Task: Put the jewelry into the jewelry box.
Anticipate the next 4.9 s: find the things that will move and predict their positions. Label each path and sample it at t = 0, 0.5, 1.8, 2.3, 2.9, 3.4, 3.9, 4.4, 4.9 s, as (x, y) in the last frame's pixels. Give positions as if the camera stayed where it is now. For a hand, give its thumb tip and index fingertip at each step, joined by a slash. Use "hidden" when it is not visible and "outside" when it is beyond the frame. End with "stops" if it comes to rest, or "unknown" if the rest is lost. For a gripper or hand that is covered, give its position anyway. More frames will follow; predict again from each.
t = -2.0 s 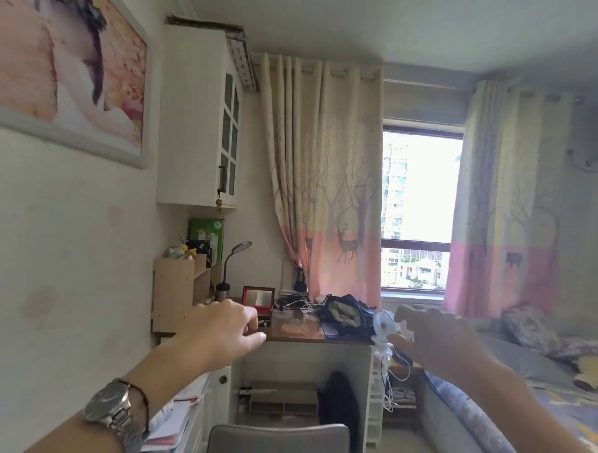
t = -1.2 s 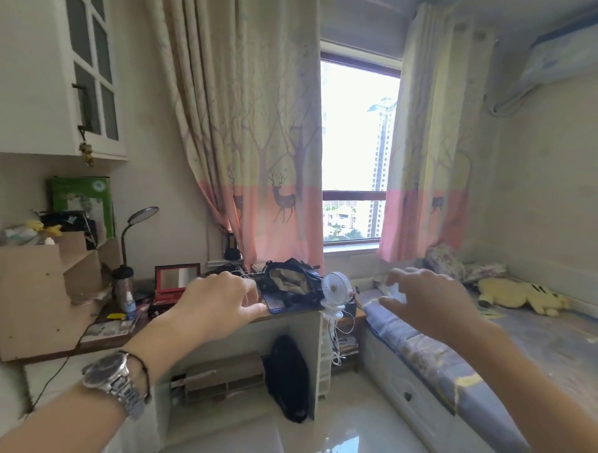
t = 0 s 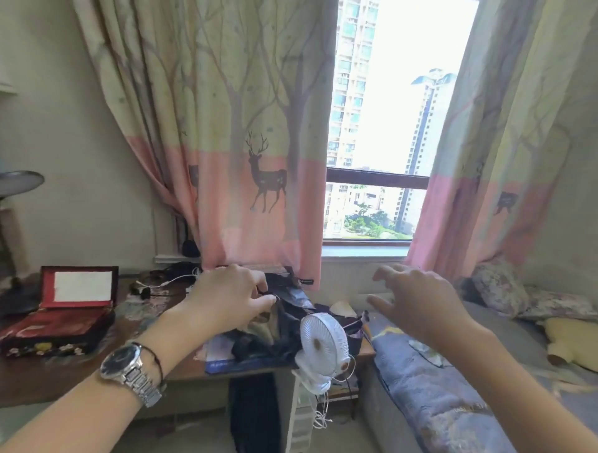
left hand: (279, 293)/(268, 287) (192, 265)/(182, 266) (129, 238)/(124, 239) (128, 267)/(126, 268) (110, 312)/(108, 310) (124, 316)/(123, 315) (155, 325)/(157, 319) (156, 325)/(159, 318) (148, 315)/(149, 314)
right hand: (362, 289)/(368, 269) (252, 254)/(255, 242) (166, 233)/(171, 227) (153, 261)/(160, 255) (152, 311)/(157, 304) (158, 315)/(158, 310) (164, 321)/(170, 318) (163, 322)/(167, 320) (151, 315)/(151, 313)

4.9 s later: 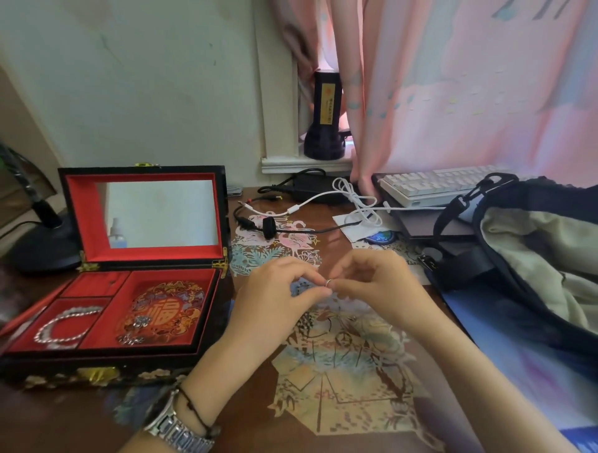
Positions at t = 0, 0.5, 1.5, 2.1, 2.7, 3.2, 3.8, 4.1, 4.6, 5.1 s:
silver ring: (329, 283) (296, 281) (123, 268) (130, 265) (117, 270) (111, 279) (114, 282) (114, 287) stops
left hand: (332, 287)/(328, 284) (297, 296)/(296, 290) (45, 297)/(71, 283) (68, 297)/(107, 254) (66, 302)/(99, 269) (68, 303)/(94, 273) (78, 307)/(97, 274) (79, 307)/(96, 276) (77, 305)/(95, 277) (72, 303)/(96, 275)
right hand: (329, 286)/(330, 281) (292, 295)/(292, 278) (92, 278)/(99, 268) (104, 271)/(111, 260) (93, 275)/(100, 267) (87, 279)/(91, 273) (84, 276)/(94, 277) (91, 284)/(95, 279) (84, 288)/(85, 280) (104, 279)/(82, 279)

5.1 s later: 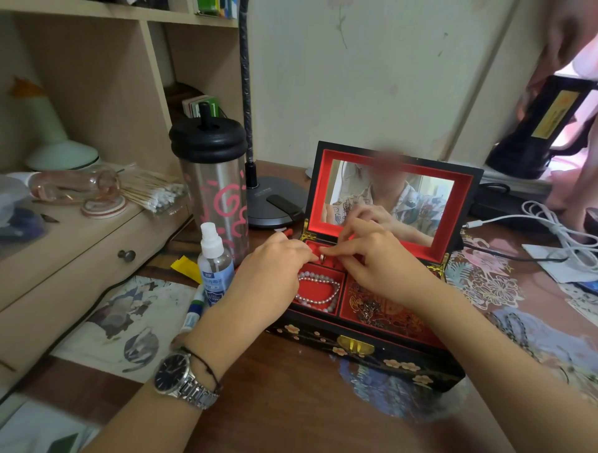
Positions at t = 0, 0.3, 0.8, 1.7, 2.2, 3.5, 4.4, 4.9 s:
silver ring: (321, 257) (323, 258) (322, 258) (334, 257) stops
silver ring with a stone: hidden hidden hidden hidden hidden (590, 373) outside (412, 242)
left hand: (302, 266)/(319, 245) (305, 266)/(319, 246) (300, 262)/(318, 246) (321, 263)/(321, 252) (471, 279)/(445, 262) outside/(591, 368) (521, 321)/(524, 312) (335, 278)/(322, 259)
right hand: (336, 253)/(317, 248) (337, 255)/(320, 251) (336, 257)/(318, 253) (359, 241)/(342, 236) (560, 297)/(546, 283) outside/(597, 375) outside (412, 237)/(411, 247)

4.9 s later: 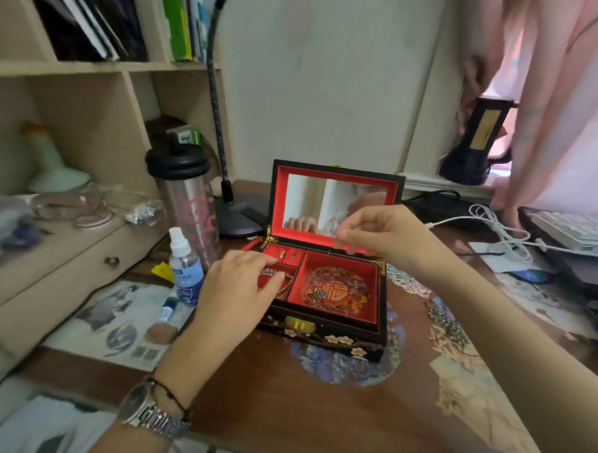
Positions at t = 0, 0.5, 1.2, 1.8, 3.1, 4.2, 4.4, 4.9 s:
silver ring with a stone: (336, 234) (279, 220) (277, 248) (281, 254) stops
small thin ring: hidden hidden hidden hidden (478, 339) (368, 236) (312, 235) (267, 239)
left hand: (282, 269)/(275, 256) (272, 263)/(267, 246) (272, 262)/(266, 249) (271, 261)/(266, 249) (468, 312)/(461, 302) (305, 275)/(303, 269) (270, 276)/(268, 268) (262, 274)/(261, 264)
right hand: (335, 230)/(336, 239) (279, 228)/(279, 233) (273, 238)/(273, 242) (278, 235)/(275, 238) (489, 347)/(491, 343) (364, 233)/(364, 241) (309, 231)/(311, 239) (265, 237)/(266, 242)

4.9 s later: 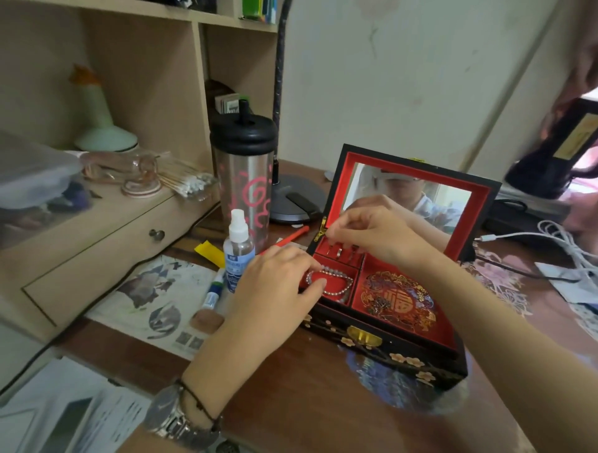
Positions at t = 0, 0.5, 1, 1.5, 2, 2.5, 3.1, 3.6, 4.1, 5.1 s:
small thin ring: (328, 234) (328, 244) (330, 245) stops
dark beaded bracelet: (507, 349) (507, 349) (507, 349) (507, 349) (507, 349) (507, 349) (508, 356) (527, 354) (554, 317) (401, 271)
left hand: (326, 274)/(322, 261) (324, 273)/(322, 260) (324, 273)/(322, 259) (329, 271)/(327, 255) (466, 288)/(453, 273) (547, 362)/(529, 337) (521, 353)/(530, 346) (547, 357)/(562, 345) (582, 324)/outside (407, 276)/(415, 267)
right hand: (328, 232)/(327, 237) (329, 239)/(327, 241) (332, 236)/(330, 239) (382, 235)/(378, 232) (551, 282)/(545, 273) (596, 367)/(595, 360) (569, 373)/(570, 356) (551, 380)/(545, 336) (574, 347)/(592, 354) (421, 284)/(426, 276)

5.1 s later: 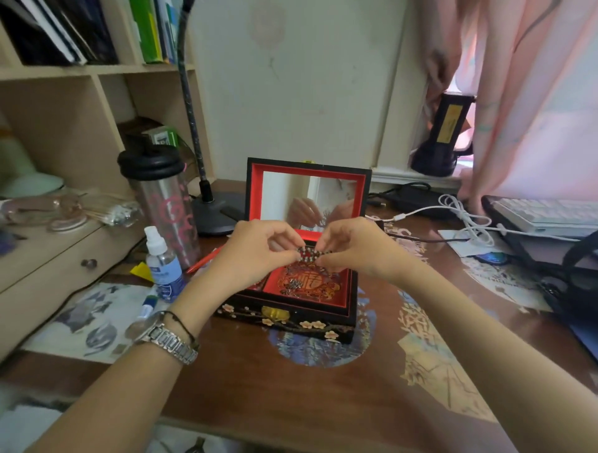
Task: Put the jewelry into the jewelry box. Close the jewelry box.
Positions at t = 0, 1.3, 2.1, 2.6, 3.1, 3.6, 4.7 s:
black lacquer jewelry box with mirrored lid: (299, 252) (299, 252) (299, 252) (294, 257) (291, 286) (291, 289) (288, 290)
dark beaded bracelet: (309, 255) (312, 274) (312, 274) (312, 274) (312, 274) hidden hidden
left hand: (302, 256)/(305, 247) (296, 206)/(301, 195) (315, 165)/(316, 167) (306, 169)/(307, 166) (286, 243)/(287, 238) (279, 299)/(280, 296) (262, 280)/(262, 256)
right hand: (316, 261)/(317, 253) (345, 224)/(335, 201) (336, 181)/(329, 166) (342, 187)/(325, 175) (330, 275)/(320, 245) (323, 315)/(306, 287) (317, 313)/(307, 289)

